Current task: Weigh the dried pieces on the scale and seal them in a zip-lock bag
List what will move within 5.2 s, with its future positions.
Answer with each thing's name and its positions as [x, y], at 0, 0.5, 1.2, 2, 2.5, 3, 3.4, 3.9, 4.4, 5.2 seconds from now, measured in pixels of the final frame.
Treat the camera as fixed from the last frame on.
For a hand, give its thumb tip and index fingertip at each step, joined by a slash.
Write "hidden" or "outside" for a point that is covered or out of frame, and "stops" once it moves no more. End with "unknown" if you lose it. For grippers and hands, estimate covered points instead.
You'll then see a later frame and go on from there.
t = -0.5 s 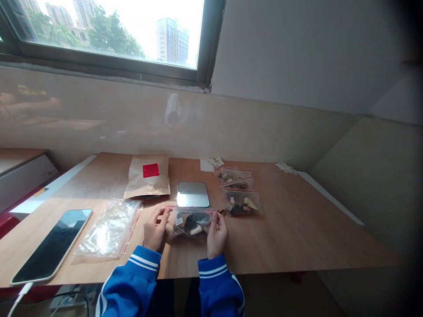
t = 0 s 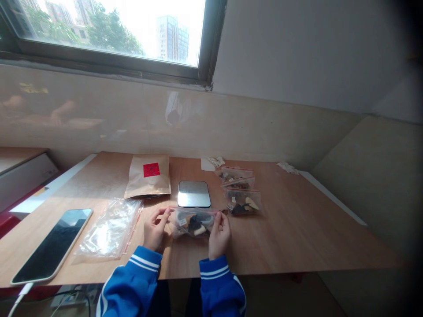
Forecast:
left hand: [170, 211]/[172, 211] [172, 211]/[173, 211] [173, 212]/[170, 213] [172, 214]/[171, 214] [173, 213]/[169, 216] [174, 213]/[173, 213] [176, 213]/[174, 213] [176, 213]/[174, 213] [180, 215]/[178, 215] [179, 218]/[178, 216]
right hand: [219, 215]/[216, 214] [220, 215]/[216, 214] [212, 215]/[212, 214] [211, 217]/[207, 216] [207, 217]/[206, 219] [208, 217]/[206, 216] [206, 217]/[203, 216] [207, 217]/[205, 216] [203, 217]/[201, 214] [204, 218]/[202, 217]

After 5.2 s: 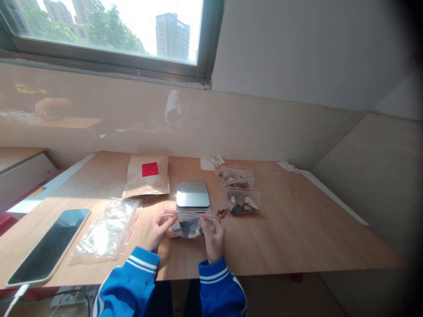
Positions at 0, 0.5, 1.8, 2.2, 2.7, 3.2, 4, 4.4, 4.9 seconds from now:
left hand: [177, 218]/[177, 216] [179, 216]/[178, 216] [180, 218]/[178, 218] [180, 219]/[178, 218] [183, 221]/[183, 221] [183, 220]/[182, 222] [185, 223]/[186, 225] [187, 225]/[185, 231] [187, 224]/[186, 227]
right hand: [202, 218]/[201, 218] [199, 219]/[197, 217] [198, 220]/[196, 218] [198, 220]/[197, 221] [194, 223]/[192, 220] [195, 223]/[193, 225] [191, 226]/[189, 223] [191, 226]/[189, 228] [190, 225]/[189, 224]

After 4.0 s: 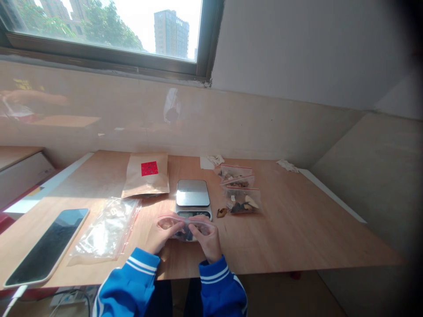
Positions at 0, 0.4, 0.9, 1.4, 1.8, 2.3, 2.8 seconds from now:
left hand: [185, 223]/[186, 224] [187, 225]/[185, 230] [187, 223]/[186, 226] [189, 223]/[186, 227] [187, 221]/[183, 228] [178, 210]/[187, 222] [166, 206]/[182, 216]
right hand: [190, 225]/[189, 222] [191, 225]/[189, 227] [190, 224]/[189, 224] [190, 224]/[189, 226] [193, 223]/[192, 229] [207, 218]/[192, 224] [218, 216]/[192, 223]

